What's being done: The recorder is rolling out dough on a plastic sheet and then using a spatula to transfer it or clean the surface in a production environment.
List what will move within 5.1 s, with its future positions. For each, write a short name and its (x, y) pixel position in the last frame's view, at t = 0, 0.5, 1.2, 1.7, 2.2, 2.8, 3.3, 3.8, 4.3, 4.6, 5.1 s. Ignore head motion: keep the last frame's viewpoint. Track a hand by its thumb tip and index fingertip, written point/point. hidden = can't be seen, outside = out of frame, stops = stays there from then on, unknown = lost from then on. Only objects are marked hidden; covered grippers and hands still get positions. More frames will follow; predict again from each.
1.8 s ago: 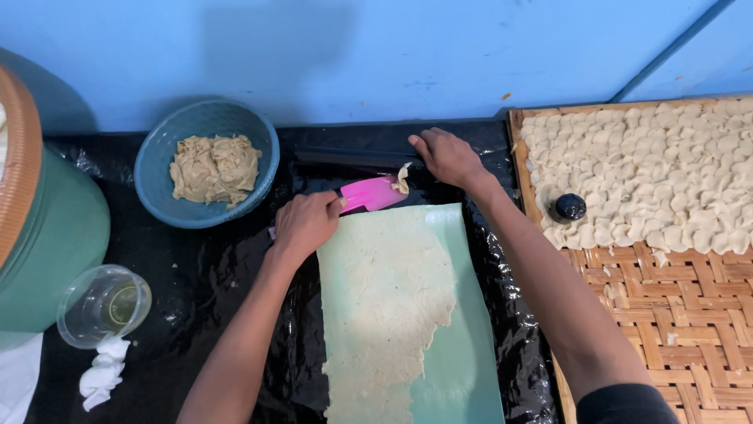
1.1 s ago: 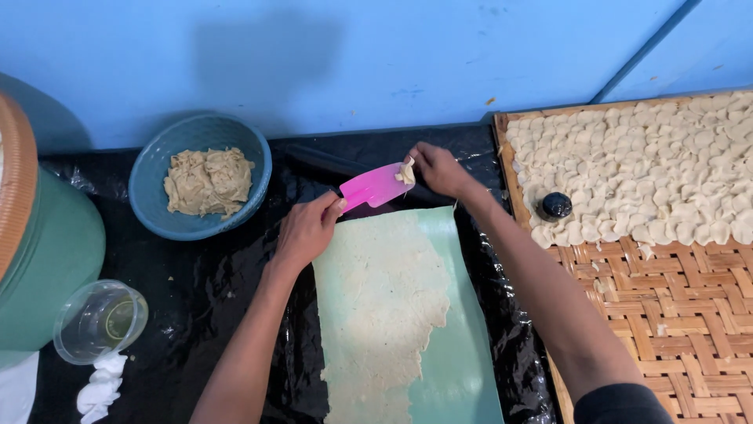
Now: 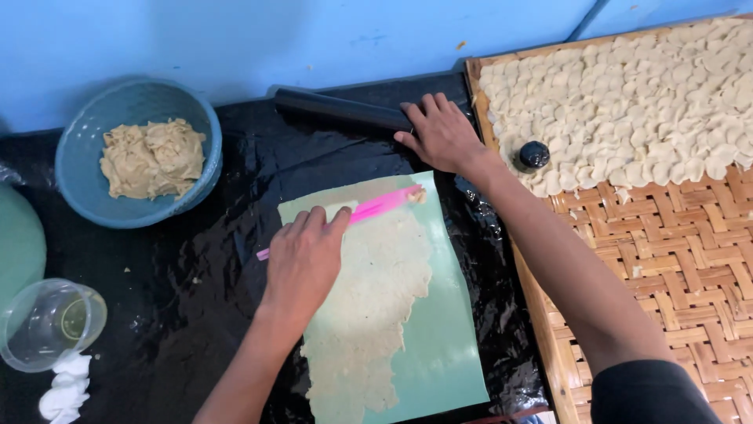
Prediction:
pink spatula: (355, 214) (374, 248) (374, 246) (236, 283) (171, 139) (181, 118) (166, 142) (150, 127) (167, 129) (189, 139) (168, 168)
left hand: (335, 231)/(344, 210) (355, 284)/(379, 227) (364, 267)/(372, 230) (226, 316)/(216, 283) (121, 151)/(115, 145) (146, 96)/(147, 95) (195, 145)/(191, 149) (119, 125)/(96, 130) (139, 130)/(154, 123) (148, 135)/(147, 138) (164, 174)/(155, 162)
right hand: (397, 136)/(406, 104) (394, 131)/(405, 104) (395, 130)/(408, 103) (396, 140)/(410, 106) (407, 148)/(425, 105) (407, 148)/(428, 114) (403, 149)/(423, 111) (404, 146)/(426, 113) (403, 148)/(427, 113) (403, 147)/(425, 110) (402, 149)/(421, 116)

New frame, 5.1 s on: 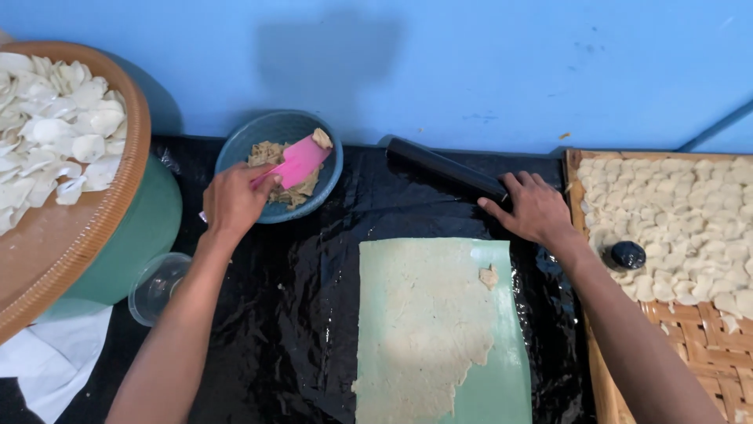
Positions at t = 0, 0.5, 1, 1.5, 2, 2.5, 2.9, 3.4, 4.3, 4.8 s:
pink spatula: (274, 174) (391, 285) (415, 307) (421, 308) (273, 300) stops
black rolling pin: (461, 177) (461, 177) (461, 177) (461, 177) (453, 167) (470, 185) (437, 250) (431, 257) (436, 285) (431, 255)
green plastic sheet with flattened dough: (440, 339) (440, 339) (440, 339) (440, 339) (440, 339) (425, 336) (397, 318) (402, 313) stops
left hand: (278, 179)/(273, 168) (388, 290)/(395, 274) (399, 333)/(431, 295) (404, 331)/(437, 290) (322, 356)/(308, 327) outside outside/(435, 404) (443, 246)/(434, 217) (420, 295)/(434, 266) (436, 290)/(430, 241)
right hand: (482, 203)/(505, 177) (472, 199)/(496, 175) (473, 199)/(497, 178) (472, 203)/(496, 179) (486, 198)/(515, 171) (500, 221)/(532, 206) (488, 283)/(506, 249) (479, 277)/(476, 243) (505, 290)/(504, 274) (487, 267)/(496, 229)

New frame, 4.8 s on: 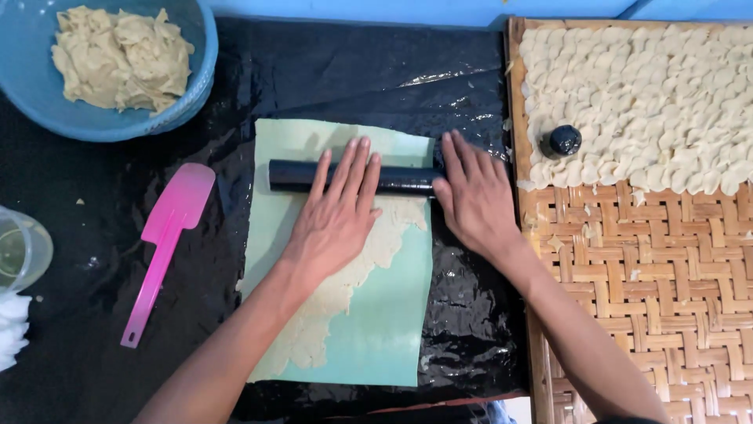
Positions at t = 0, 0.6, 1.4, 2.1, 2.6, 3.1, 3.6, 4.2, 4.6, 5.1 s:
black rolling pin: (379, 181) (387, 201) (378, 195) (380, 255) (383, 186) (375, 205) (378, 258) (385, 201) (372, 233) (375, 290)
left hand: (380, 212)/(372, 154) (377, 220)/(375, 180) (397, 208)/(378, 150) (375, 275)/(377, 239) (403, 199)/(380, 153) (386, 247)/(374, 190) (377, 277)/(373, 230) (409, 198)/(384, 156) (388, 261)/(374, 206) (367, 310)/(363, 271)
right hand: (438, 182)/(450, 136) (440, 259)/(447, 212) (434, 198)/(459, 151) (451, 271)/(454, 246) (440, 151)/(449, 133) (433, 220)/(456, 172) (456, 288)/(455, 264) (443, 176)/(455, 144) (431, 264)/(457, 220) (448, 322)/(454, 303)

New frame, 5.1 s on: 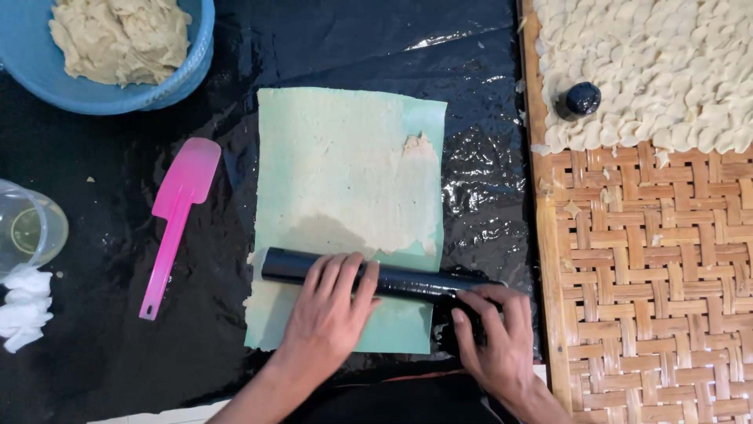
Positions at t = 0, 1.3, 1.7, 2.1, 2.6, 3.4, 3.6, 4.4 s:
black rolling pin: (384, 280) (401, 165) (392, 152) (388, 121) (394, 165) (394, 136) (393, 138) (394, 171)
green plastic sheet with flattened dough: (346, 217) (346, 217) (346, 217) (346, 217) (337, 262) (332, 247) stops
left hand: (376, 301)/(371, 262) (415, 182)/(393, 122) (411, 151)/(378, 95) (405, 78)/(375, 21) (407, 194)/(398, 149) (406, 149)/(389, 88) (408, 149)/(386, 91) (382, 185)/(395, 138)
right hand: (459, 310)/(465, 292) (458, 157)/(472, 112) (438, 150)/(455, 98) (423, 94)/(435, 96) (445, 132)/(453, 132) (447, 117)/(453, 77) (442, 123)/(451, 83) (453, 191)/(463, 145)

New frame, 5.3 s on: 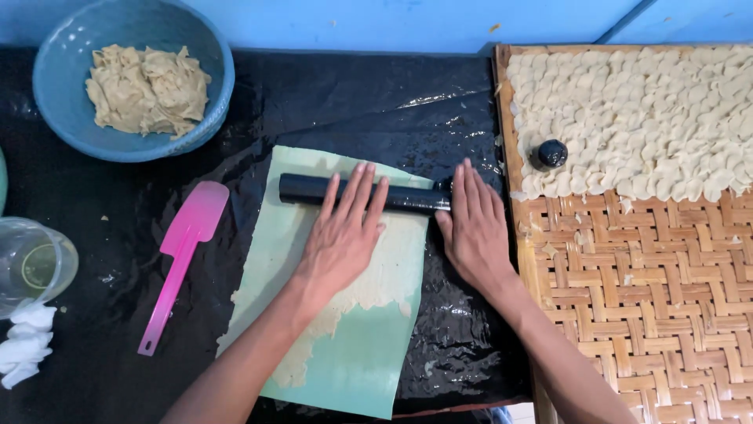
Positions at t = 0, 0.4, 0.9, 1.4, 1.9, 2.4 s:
black rolling pin: (388, 197) (389, 213) (387, 175) (386, 216) (393, 174) (387, 199)
left hand: (385, 224)/(382, 175) (385, 250)/(383, 204) (399, 177)/(376, 131) (368, 257)/(374, 212) (402, 151)/(379, 113) (403, 214)/(381, 162)
right hand: (442, 210)/(463, 166) (448, 243)/(459, 204) (442, 167)/(456, 131) (437, 270)/(450, 226) (436, 154)/(446, 122) (433, 210)/(453, 164)

